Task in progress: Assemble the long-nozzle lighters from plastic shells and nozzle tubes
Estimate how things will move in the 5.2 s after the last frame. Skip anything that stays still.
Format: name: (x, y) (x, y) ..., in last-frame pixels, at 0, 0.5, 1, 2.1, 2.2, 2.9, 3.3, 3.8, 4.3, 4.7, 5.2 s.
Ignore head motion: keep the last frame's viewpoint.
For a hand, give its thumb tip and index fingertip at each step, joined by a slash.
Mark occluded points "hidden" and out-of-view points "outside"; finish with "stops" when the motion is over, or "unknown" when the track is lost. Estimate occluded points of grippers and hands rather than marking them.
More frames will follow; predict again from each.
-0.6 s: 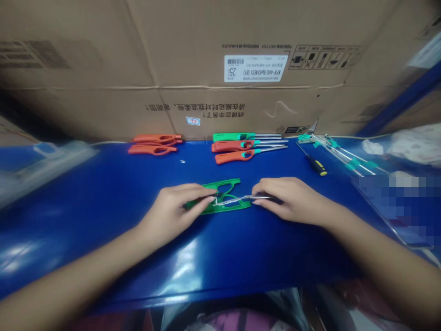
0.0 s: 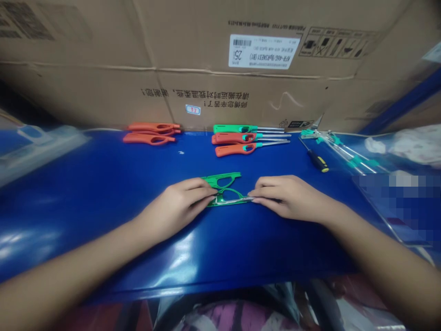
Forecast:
metal nozzle tube with wires: (255, 198) (254, 199) (255, 200) (263, 201) (264, 201) (267, 203) (267, 206) (270, 207) (271, 207) (271, 206) (265, 204)
green plastic lighter shell half: (220, 199) (220, 200) (221, 201) (226, 201) (226, 201) (226, 207) stops
left hand: (214, 200)/(220, 195) (215, 200)/(221, 196) (215, 200)/(222, 196) (223, 200)/(227, 196) (224, 201)/(228, 197) (225, 205)/(229, 204) (227, 209)/(232, 206) (218, 215)/(234, 202) (221, 217)/(234, 201) (221, 216)/(236, 205) (218, 216)/(233, 205)
right hand: (256, 200)/(248, 200) (258, 200)/(249, 199) (257, 200)/(250, 198) (254, 205)/(246, 197) (251, 203)/(241, 194) (238, 203)/(232, 199) (236, 205)/(234, 205) (243, 204)/(248, 208) (244, 202)/(246, 206) (244, 203)/(247, 208) (245, 213)/(243, 212)

